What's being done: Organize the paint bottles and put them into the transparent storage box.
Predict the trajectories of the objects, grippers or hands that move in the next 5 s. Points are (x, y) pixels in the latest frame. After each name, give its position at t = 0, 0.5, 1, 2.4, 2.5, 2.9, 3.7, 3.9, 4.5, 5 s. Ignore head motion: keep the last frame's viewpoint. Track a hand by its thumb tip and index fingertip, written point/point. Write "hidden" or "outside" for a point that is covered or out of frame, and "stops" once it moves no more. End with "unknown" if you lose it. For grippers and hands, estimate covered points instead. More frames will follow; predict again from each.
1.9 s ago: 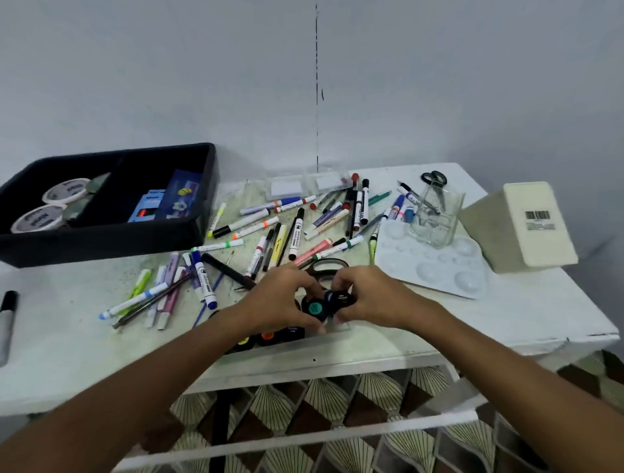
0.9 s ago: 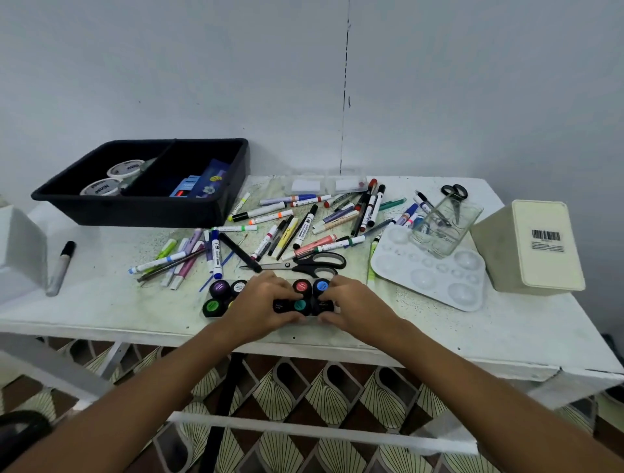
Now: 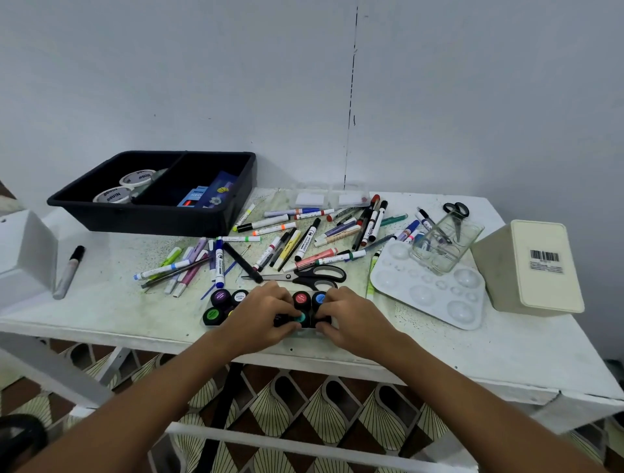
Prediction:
clear plastic lid: (446, 243) (446, 243) (446, 243) (260, 276) (259, 291) (265, 306) (276, 302) (274, 302) (279, 304) (288, 300)
clear box of paint bottles: (271, 313) (271, 313) (271, 313) (271, 313) (271, 313) (271, 313) (271, 313) (271, 313) (276, 313) (286, 308)
left hand: (302, 326)/(301, 315) (315, 315)/(306, 311) (427, 275)/(419, 248) (243, 294)/(240, 244) (241, 312)/(241, 263) (243, 325)/(247, 280) (223, 304)/(199, 292) (221, 306)/(205, 299) (255, 320)/(248, 283) (266, 330)/(267, 287)
right hand: (315, 319)/(314, 311) (327, 314)/(322, 308) (437, 262)/(438, 244) (273, 294)/(271, 238) (270, 309)/(270, 256) (272, 325)/(277, 278) (307, 301)/(345, 282) (309, 309)/(344, 294) (299, 318)/(325, 292) (305, 313)/(326, 279)

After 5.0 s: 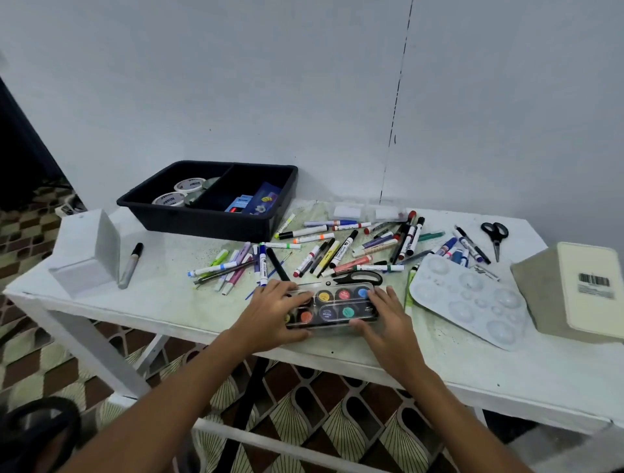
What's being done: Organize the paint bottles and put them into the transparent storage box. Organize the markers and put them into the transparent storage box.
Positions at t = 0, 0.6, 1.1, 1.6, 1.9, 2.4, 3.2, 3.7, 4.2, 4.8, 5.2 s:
paint bottle with teal label: (348, 312) (286, 199) (233, 141) (232, 167) (229, 174) (233, 183) (241, 185) (247, 187) stops
paint bottle with black label: hidden (300, 190) (236, 132) hidden hidden hidden hidden hidden hidden hidden hidden
clear plastic lid: (328, 305) (273, 209) (230, 163) (233, 186) (233, 194) (234, 198) stops
clear box of paint bottles: (328, 312) (272, 211) (226, 164) (231, 187) (231, 195) (233, 200) stops
white paint palette: (468, 300) (468, 300) (468, 300) (468, 300) (468, 300) (468, 300) (468, 300) (468, 300) (465, 301) (404, 231) (341, 195)
left hand: (311, 330)/(310, 291) (274, 233)/(257, 201) (222, 184)/(222, 164) (222, 204)/(231, 185) (222, 209)/(233, 195) (229, 219)/(241, 205) (259, 202)/(261, 197) (388, 265)/(406, 245) (420, 313)/(460, 274) (369, 240)/(383, 198) (310, 180)/(329, 184)
right hand: (348, 317)/(367, 288) (282, 211)/(302, 190) (235, 166)/(257, 142) (234, 189)/(250, 166) (231, 192)/(245, 176) (251, 197)/(251, 191) (266, 196)/(263, 194) (425, 263)/(430, 253) (461, 308)/(497, 301) (447, 226)/(456, 228) (348, 209)/(363, 198)

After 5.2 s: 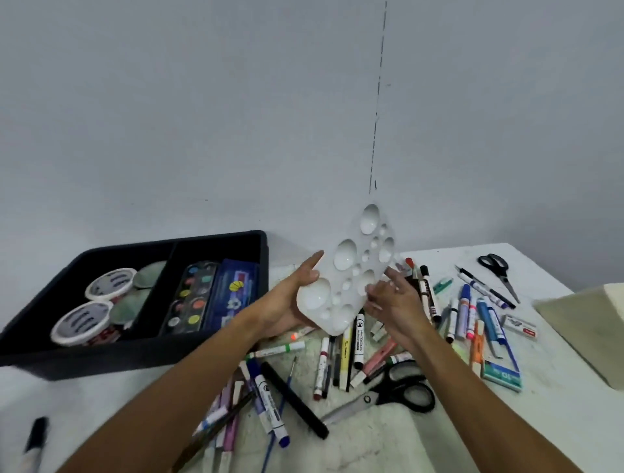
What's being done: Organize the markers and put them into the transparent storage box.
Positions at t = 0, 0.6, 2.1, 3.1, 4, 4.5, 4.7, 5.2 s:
white paint palette: (348, 270) (217, 276) (204, 297) stops
clear hinged case with white labels: (358, 269) (358, 269) (359, 268) (377, 333) outside (420, 454) (416, 442) (417, 460)
white marker with dark green band: (398, 359) (398, 359) (398, 359) (398, 359) (398, 359) (398, 359) (398, 359) (414, 347)
left hand: (330, 277)/(332, 262) (196, 283)/(181, 243) (347, 282)/(328, 270) (352, 383)/(323, 342) outside outside/(368, 452) outside/(367, 442) outside/(374, 422)
right hand: (365, 289)/(372, 267) (246, 267)/(246, 253) (382, 278)/(388, 265) (425, 327)/(413, 285) (478, 450)/(460, 409) (466, 415)/(452, 378) (460, 404)/(448, 368) (441, 355)/(437, 338)

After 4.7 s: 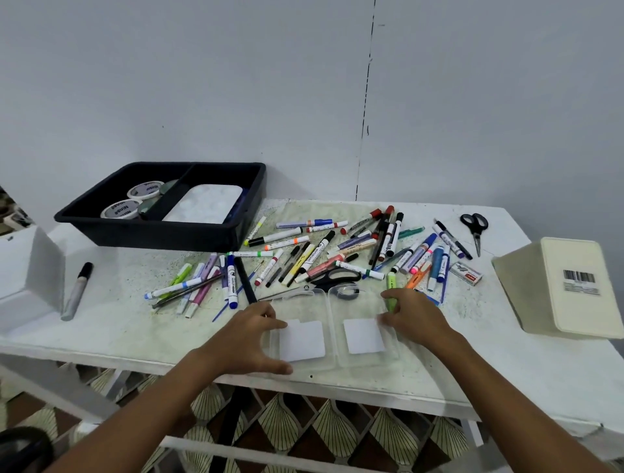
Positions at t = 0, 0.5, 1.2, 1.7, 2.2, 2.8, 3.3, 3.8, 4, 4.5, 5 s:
clear hinged case with white labels: (331, 330) (331, 343) stops
white marker with dark green band: (359, 270) (360, 270) (374, 247) (359, 247) (336, 251) (272, 334) (272, 349) (273, 353) (272, 353) (275, 351) (276, 350)
white marker with black band: (401, 261) (401, 261) (401, 261) (401, 261) (403, 241) (297, 323) (285, 344) stops
left hand: (295, 370)/(291, 317) (308, 329)/(297, 304) (371, 262)/(367, 240) (364, 255)/(362, 219) (345, 258)/(342, 223) (286, 344)/(279, 294) (287, 361)/(278, 299) (279, 368)/(279, 320) (275, 369)/(276, 322) (277, 370)/(275, 324) (280, 365)/(278, 321)
right hand: (377, 313)/(381, 289) (376, 277)/(381, 265) (384, 236)/(385, 230) (398, 260)/(420, 243) (398, 234)/(406, 219) (292, 314)/(294, 292) (281, 334)/(284, 308) (281, 342)/(285, 315) (281, 343)/(287, 316) (285, 342)/(288, 317) (280, 354)/(283, 314)

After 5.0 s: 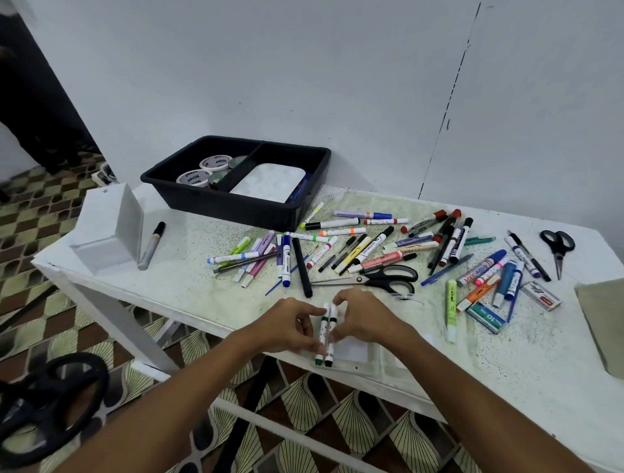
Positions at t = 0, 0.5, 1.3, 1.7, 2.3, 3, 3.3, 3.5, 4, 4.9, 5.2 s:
white marker with light blue band: (233, 257) (233, 257) (239, 257) (248, 241) (333, 314) (340, 339) stops
white marker with light green band: (308, 237) (308, 237) (307, 237) (318, 221) (359, 309) (349, 340) stops
left hand: (327, 350)/(328, 307) (321, 336)/(324, 308) (231, 257)/(241, 250) (242, 246)/(247, 229) (338, 314)/(336, 279) (351, 338)/(348, 290) (351, 343)/(350, 302) (350, 343)/(351, 302) (349, 344)/(350, 305) (319, 250)/(319, 240) (321, 249)/(321, 239)
right hand: (327, 339)/(333, 300) (329, 334)/(334, 300) (322, 239)/(323, 232) (323, 218)/(323, 214) (357, 284)/(360, 277) (349, 314)/(355, 298) (343, 336)/(349, 302) (344, 336)/(349, 300) (345, 334)/(349, 299) (361, 238)/(359, 239) (366, 225)/(360, 220)

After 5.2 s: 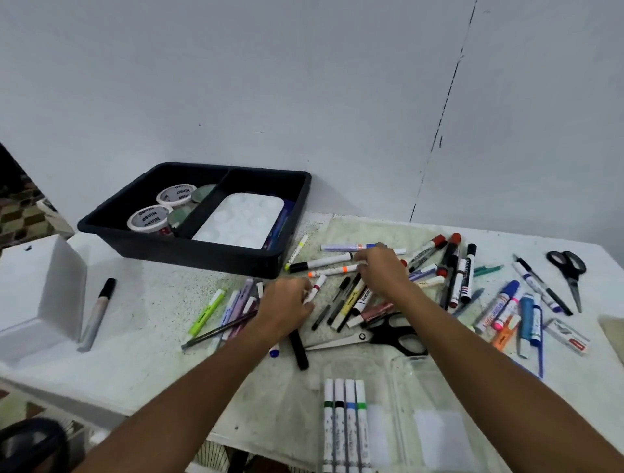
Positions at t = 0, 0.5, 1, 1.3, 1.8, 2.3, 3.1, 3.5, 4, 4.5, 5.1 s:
white marker with maroon band: (313, 291) (309, 275) (333, 319) (362, 383) (363, 402) (361, 406) (351, 401) (342, 385) (334, 396) stops
white marker with orange band: (333, 271) (334, 272) (369, 291) (388, 378) (376, 403) (372, 405) (361, 399) (351, 384) (342, 399) stops
white marker with pink band: (506, 313) (506, 313) (506, 313) (506, 313) (506, 313) (506, 313) (506, 313) (506, 313) (506, 313) (506, 313) (530, 289)
white marker with dark blue band: (536, 323) (536, 323) (536, 323) (536, 323) (536, 323) (536, 323) (536, 323) (536, 323) (536, 323) (536, 323) (552, 305)
left hand: (313, 299)/(311, 286) (305, 290)/(303, 252) (339, 337)/(343, 287) (380, 416)/(370, 347) (385, 436)/(371, 366) (391, 452)/(373, 369) (384, 451)/(370, 372) (379, 433)/(369, 360) (475, 331)/(475, 308) (507, 315)/(526, 281) (525, 294)/(545, 268)
right hand: (361, 263)/(354, 256) (356, 268)/(355, 265) (390, 274)/(391, 267) (387, 348)/(381, 349) (376, 378)/(384, 375) (380, 424)/(376, 377) (381, 426)/(375, 372) (383, 409)/(376, 360) (536, 322)/(527, 306) (535, 326)/(537, 287) (546, 307)/(557, 279)

